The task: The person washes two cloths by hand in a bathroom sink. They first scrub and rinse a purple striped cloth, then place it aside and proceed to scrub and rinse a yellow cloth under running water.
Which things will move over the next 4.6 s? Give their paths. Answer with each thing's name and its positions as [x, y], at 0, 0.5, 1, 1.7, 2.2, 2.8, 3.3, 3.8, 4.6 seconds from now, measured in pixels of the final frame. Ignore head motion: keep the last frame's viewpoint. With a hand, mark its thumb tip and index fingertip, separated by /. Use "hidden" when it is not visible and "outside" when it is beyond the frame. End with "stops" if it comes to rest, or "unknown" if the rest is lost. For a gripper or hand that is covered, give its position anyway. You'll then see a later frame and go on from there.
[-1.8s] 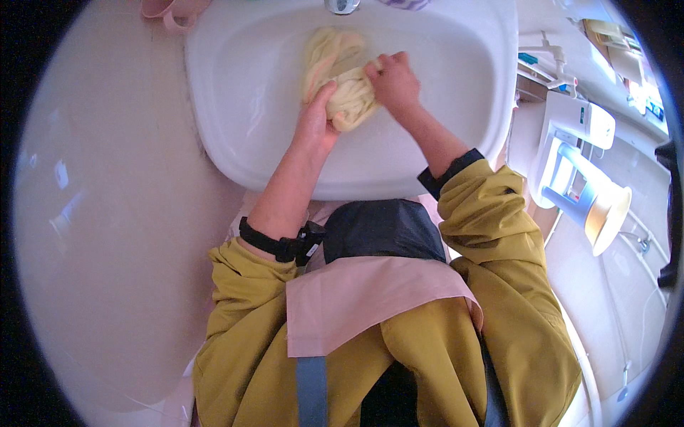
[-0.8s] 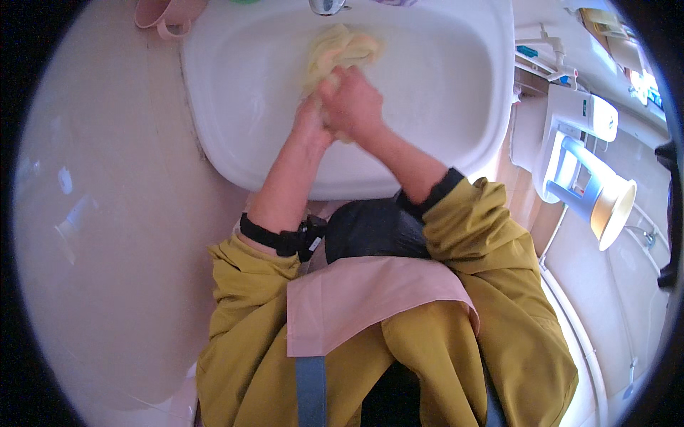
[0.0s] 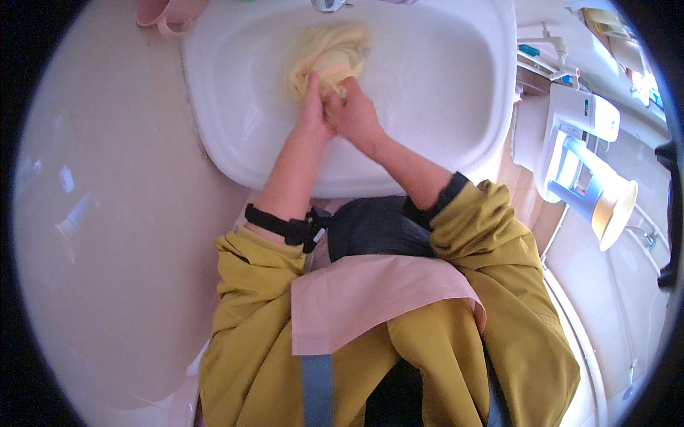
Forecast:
yellow cloth: [329, 64] [344, 65] [342, 77] [353, 77] [353, 97] [346, 86] [362, 76] [336, 95] [343, 80]
left hand: [318, 73]/[334, 76] [365, 111]/[343, 75] [307, 76]/[312, 76] [308, 58]/[313, 57] [339, 96]/[339, 98] [319, 60]/[338, 60] [366, 121]/[358, 112] [304, 68]/[332, 67] [304, 81]/[297, 86]
right hand: [331, 98]/[340, 89] [361, 73]/[364, 68] [328, 89]/[344, 79] [383, 56]/[397, 42] [367, 77]/[374, 64] [350, 52]/[357, 55] [394, 58]/[396, 41] [314, 98]/[322, 83] [370, 75]/[378, 50]

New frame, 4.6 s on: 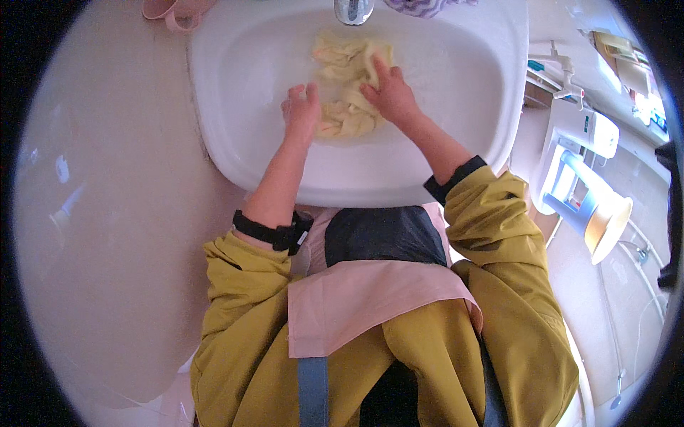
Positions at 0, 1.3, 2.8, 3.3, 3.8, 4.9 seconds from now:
yellow cloth: [351, 85] [360, 80] [333, 91] [386, 74] [363, 79] [347, 80]
left hand: [312, 83]/[305, 87] [331, 97]/[321, 95] [320, 60]/[351, 66] [337, 90]/[330, 90] [346, 82]/[339, 76] [323, 84]/[327, 90]
right hand: [377, 82]/[387, 58] [394, 84]/[397, 57] [311, 117]/[314, 95] [418, 53]/[429, 55] [374, 87]/[388, 67] [381, 85]/[391, 57]

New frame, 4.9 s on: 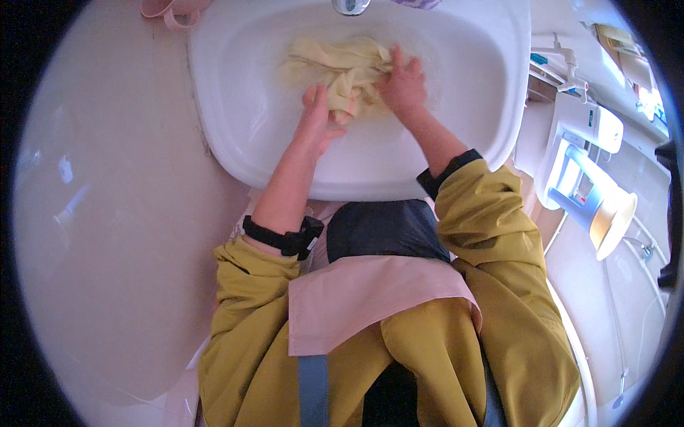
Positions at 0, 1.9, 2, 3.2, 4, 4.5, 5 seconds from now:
yellow cloth: [344, 77] [364, 81] [366, 78] [361, 78] [334, 85] [366, 83] [363, 98]
left hand: [320, 82]/[325, 87] [330, 65]/[343, 64] [326, 63]/[337, 62] [348, 80]/[348, 83] [317, 57]/[354, 64] [320, 57]/[336, 55] [371, 102]/[363, 98]
right hand: [379, 81]/[388, 53] [386, 70]/[392, 63] [396, 68]/[403, 62] [389, 84]/[394, 63] [329, 119]/[326, 97] [394, 50]/[402, 44] [384, 87]/[389, 68]

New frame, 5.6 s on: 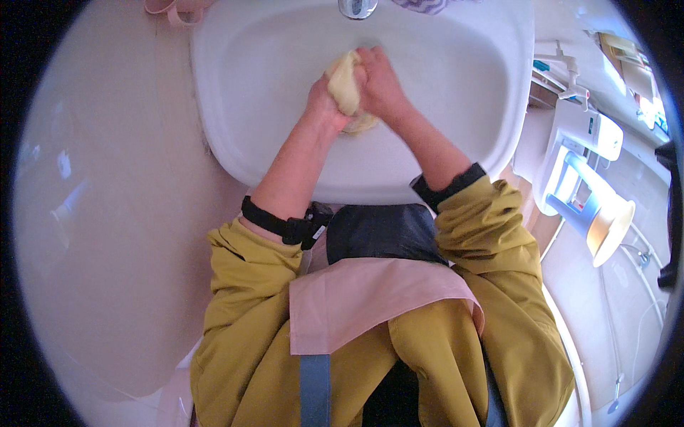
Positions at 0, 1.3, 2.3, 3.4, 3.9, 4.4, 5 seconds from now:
yellow cloth: [348, 90] [363, 82] [333, 105] [327, 85] [361, 80] [356, 87] [335, 89]
left hand: [332, 63]/[350, 61] [339, 65]/[344, 65] [320, 71]/[349, 71] [309, 65]/[337, 68] [336, 64]/[334, 70] [348, 77]/[337, 76] [336, 67]/[352, 65]
right hand: [349, 73]/[350, 56] [387, 61]/[395, 59] [326, 119]/[324, 97] [325, 112]/[339, 91] [387, 51]/[403, 55] [392, 74]/[406, 62] [347, 76]/[355, 68]

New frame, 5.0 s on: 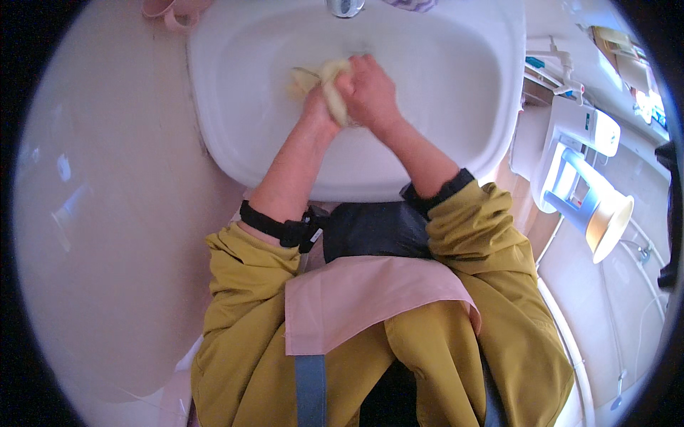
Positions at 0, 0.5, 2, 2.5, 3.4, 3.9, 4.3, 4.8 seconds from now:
yellow cloth: [329, 90] [340, 79] [342, 97] [318, 76] [326, 72] [334, 75] [335, 74] [338, 69]
left hand: [330, 68]/[346, 66] [303, 78]/[284, 84] [325, 99]/[319, 114] [331, 74]/[344, 74] [327, 72]/[349, 76] [339, 99]/[325, 85] [331, 85]/[332, 94] [346, 71]/[345, 68]
right hand: [340, 77]/[348, 69] [381, 84]/[390, 65] [381, 79]/[390, 60] [342, 80]/[352, 79] [317, 113]/[324, 108] [412, 50]/[417, 40] [380, 79]/[392, 67] [366, 68]/[374, 71]

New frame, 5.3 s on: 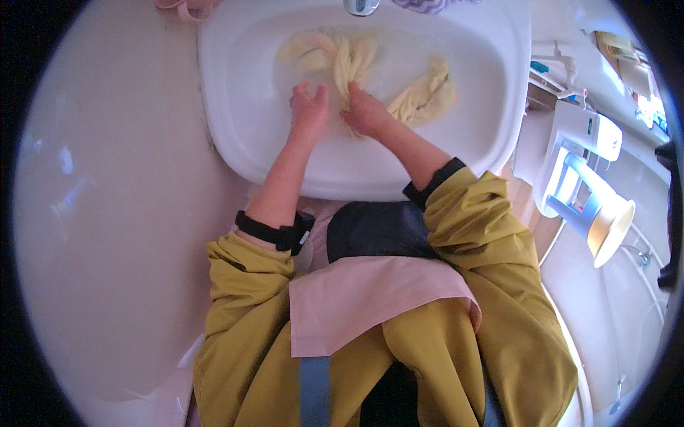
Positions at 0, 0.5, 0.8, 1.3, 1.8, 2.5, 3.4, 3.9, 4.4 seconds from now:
yellow cloth: [361, 77] [344, 86] [337, 97] [359, 72] [360, 84] [356, 85] [321, 99] [361, 79] [344, 82]
left hand: [323, 86]/[305, 85] [305, 60]/[337, 59] [326, 68]/[342, 68] [366, 104]/[352, 82] [333, 86]/[326, 88] [321, 65]/[336, 58] [309, 69]/[339, 68] [340, 91]/[314, 67] [341, 96]/[325, 76]
right hand: [342, 112]/[352, 87] [314, 110]/[317, 103] [329, 80]/[337, 78] [393, 82]/[395, 66] [383, 83]/[391, 69] [361, 50]/[366, 47] [309, 114]/[316, 103] [403, 72]/[415, 46] [372, 98]/[376, 75]

